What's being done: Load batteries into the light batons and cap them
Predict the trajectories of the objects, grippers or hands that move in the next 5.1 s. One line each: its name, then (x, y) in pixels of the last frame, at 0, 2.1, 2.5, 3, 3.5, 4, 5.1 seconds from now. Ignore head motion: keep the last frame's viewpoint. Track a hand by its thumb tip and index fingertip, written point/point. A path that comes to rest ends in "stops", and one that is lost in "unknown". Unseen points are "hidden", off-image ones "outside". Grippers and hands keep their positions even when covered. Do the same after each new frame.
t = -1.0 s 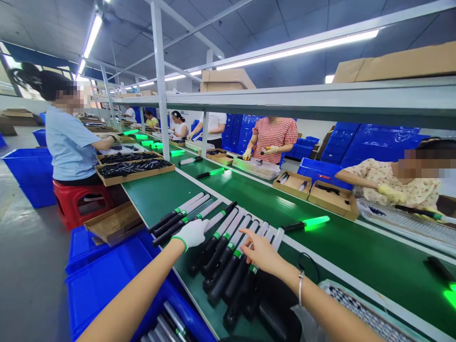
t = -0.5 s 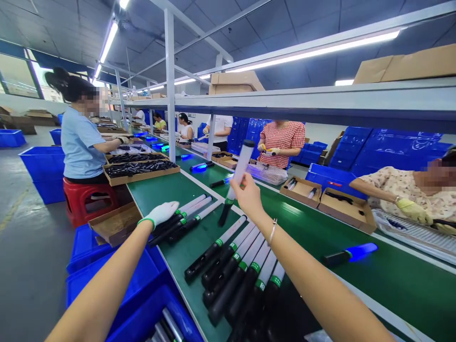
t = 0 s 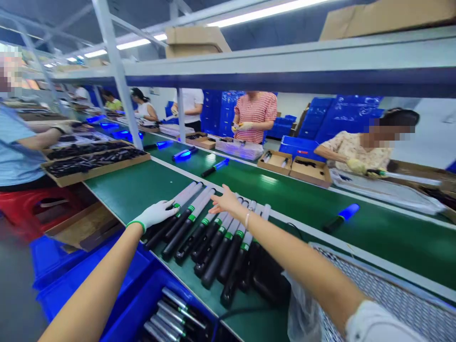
light baton with black handle: (256, 245) (359, 265) (355, 264) (370, 273) (369, 273) (368, 274) (376, 288)
left hand: (180, 209)/(176, 202) (370, 299)/(366, 290) (375, 320)/(349, 291) (399, 337)/(350, 285) unknown
right hand: (218, 200)/(219, 193) outside outside outside outside outside outside

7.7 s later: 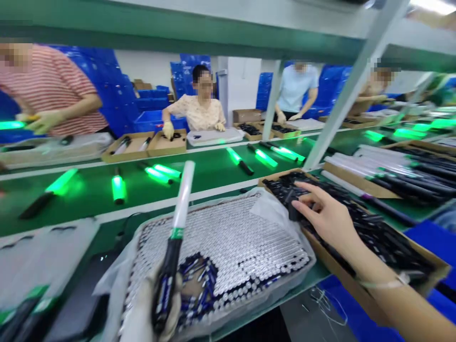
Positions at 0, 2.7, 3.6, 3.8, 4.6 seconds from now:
light baton with black handle: (46, 299) (4, 318) (139, 252) (142, 253) (154, 254)
blue battery: hidden hidden (134, 318) (126, 323) hidden
left hand: (150, 271)/(163, 263) outside (102, 305)/(137, 269) (125, 292)/(143, 267) (155, 312)/(146, 265)
right hand: (289, 201)/(290, 185) (217, 281)/(213, 277) (149, 327)/(139, 325) (134, 330)/(124, 332) (187, 281)/(186, 288)

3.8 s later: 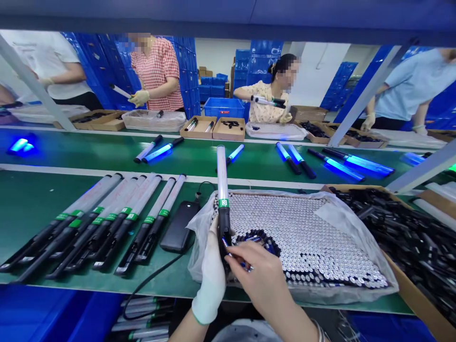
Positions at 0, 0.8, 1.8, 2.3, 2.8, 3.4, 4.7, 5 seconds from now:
light baton with black handle: (223, 207) (232, 211) (233, 208) (265, 210) (247, 209) (229, 209) (246, 202) (242, 205)
blue battery: hidden hidden hidden hidden hidden hidden (267, 237) (254, 244)
left hand: (220, 228)/(222, 217) (243, 249)/(224, 217) (234, 243)/(224, 217) (242, 248)/(249, 221) unknown
right hand: (232, 253)/(224, 251) (251, 242)/(249, 247) (252, 247)/(242, 244) (258, 217)/(258, 209) (252, 249)/(244, 242) (254, 249)/(251, 253) (268, 242)/(264, 234) (258, 255)/(251, 240)

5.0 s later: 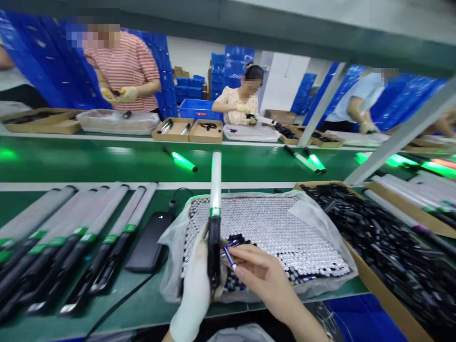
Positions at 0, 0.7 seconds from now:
blue battery: (229, 257) (209, 265)
right hand: (233, 269)/(225, 253) (215, 275)/(203, 272)

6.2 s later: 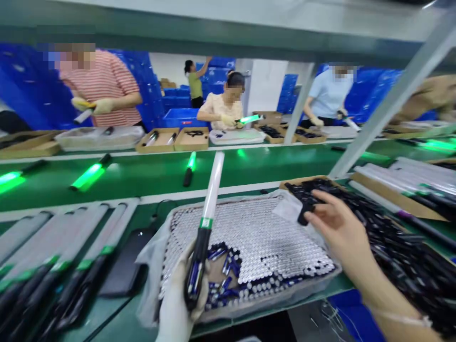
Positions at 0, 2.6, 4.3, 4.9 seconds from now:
light baton with black handle: (105, 252) (153, 234) (187, 232) (188, 230)
blue battery: hidden hidden (191, 288) (181, 292)
left hand: (189, 254)/(191, 245) (143, 292)/(150, 263) (166, 268)/(185, 246) (183, 277)/(192, 259)
right hand: (305, 211)/(310, 193) (239, 263)/(233, 261) (204, 302)/(196, 306) (182, 304)/(178, 305)

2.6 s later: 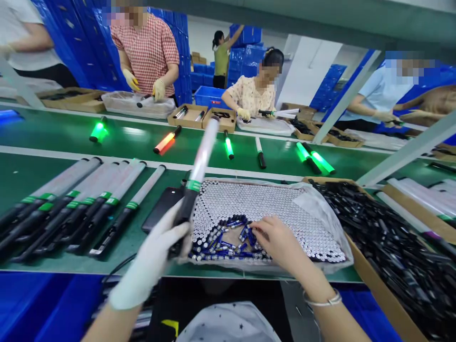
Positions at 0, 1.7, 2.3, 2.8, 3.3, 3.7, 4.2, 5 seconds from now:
light baton with black handle: (193, 187) (218, 195) (218, 193) (220, 197) (221, 196) (223, 198) stops
left hand: (190, 224)/(189, 209) (201, 216)/(213, 206) (212, 227)/(217, 218) (220, 226)/(214, 209) (217, 227)/(216, 213) (222, 222)/(219, 210) (226, 224)/(217, 209) (221, 221)/(218, 210)
right hand: (256, 231)/(250, 229) (232, 247)/(227, 247) (214, 244)/(211, 243) (236, 236)/(228, 237) (219, 240)/(214, 240) (246, 219)/(236, 223) (249, 230)/(245, 226) (241, 228)/(235, 221)

